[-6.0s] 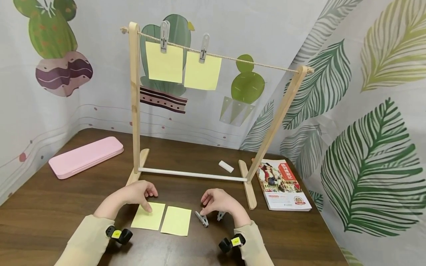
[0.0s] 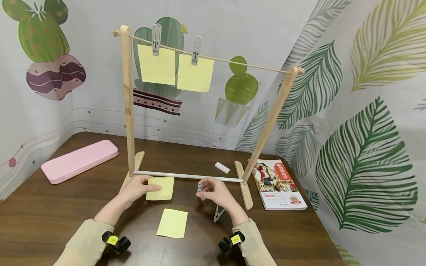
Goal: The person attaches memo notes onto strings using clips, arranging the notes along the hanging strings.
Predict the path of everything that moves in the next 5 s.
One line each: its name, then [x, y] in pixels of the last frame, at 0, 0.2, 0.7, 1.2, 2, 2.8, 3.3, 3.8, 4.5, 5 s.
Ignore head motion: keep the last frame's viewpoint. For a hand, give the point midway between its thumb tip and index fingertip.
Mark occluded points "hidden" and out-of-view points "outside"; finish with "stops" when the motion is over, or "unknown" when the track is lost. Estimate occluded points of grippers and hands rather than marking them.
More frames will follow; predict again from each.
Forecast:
yellow memo note: [160, 188] [162, 188] [170, 187] [181, 182] [204, 151] [220, 116] [223, 96] [228, 91] [225, 88] [226, 85]
grey clothespin clip: [200, 191] [201, 188] [204, 182] [212, 168] [224, 134] [237, 91] [244, 59] [237, 53] [232, 62] [231, 62]
left hand: [159, 189] [162, 187] [171, 184] [181, 179] [200, 150] [218, 111] [219, 88] [224, 82] [218, 77] [220, 76]
right hand: [198, 190] [200, 187] [204, 180] [211, 164] [227, 133] [243, 86] [248, 51] [240, 43] [234, 52] [233, 53]

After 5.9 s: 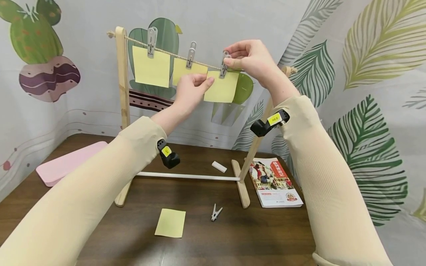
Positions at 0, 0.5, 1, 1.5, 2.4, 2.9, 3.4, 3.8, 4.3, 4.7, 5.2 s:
left hand: [214, 77] [210, 85] [202, 91] [199, 104] [188, 141] [182, 157] [179, 176] [180, 192] [178, 207] [178, 213] [179, 218]
right hand: [225, 56] [225, 51] [228, 51] [240, 48] [239, 111] [226, 143] [217, 169] [217, 182] [218, 194] [218, 200] [216, 207]

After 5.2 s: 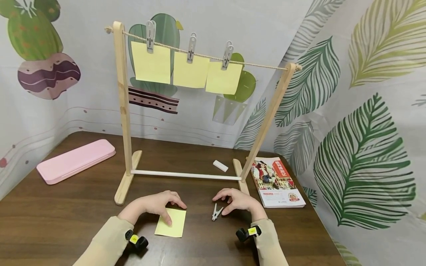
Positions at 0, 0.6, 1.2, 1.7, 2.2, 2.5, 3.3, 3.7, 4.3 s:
yellow memo note: [170, 222] [170, 222] [169, 220] [169, 221] [172, 215] stops
grey clothespin clip: [216, 213] [216, 213] [214, 208] [216, 196] [217, 194] stops
left hand: [179, 219] [179, 220] [175, 217] [177, 215] [177, 213] [177, 212] [178, 212] [179, 210] [180, 203]
right hand: [217, 208] [217, 209] [217, 205] [219, 195] [220, 191] [221, 188] [220, 191] stops

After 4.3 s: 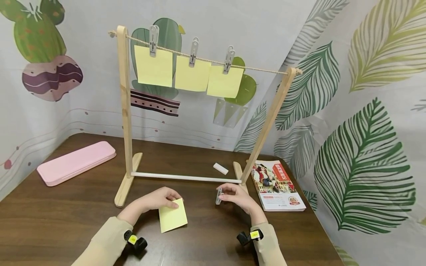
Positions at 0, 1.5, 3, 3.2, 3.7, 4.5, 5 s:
yellow memo note: [173, 215] [182, 181] [230, 122] [235, 117] [248, 105] [252, 97] [253, 93]
grey clothespin clip: [219, 197] [234, 180] [263, 107] [269, 95] [279, 67] [268, 62] [264, 68]
left hand: [181, 205] [183, 173] [225, 110] [230, 105] [241, 93] [246, 86] [246, 82]
right hand: [219, 194] [234, 175] [267, 100] [274, 88] [286, 58] [271, 49] [265, 55]

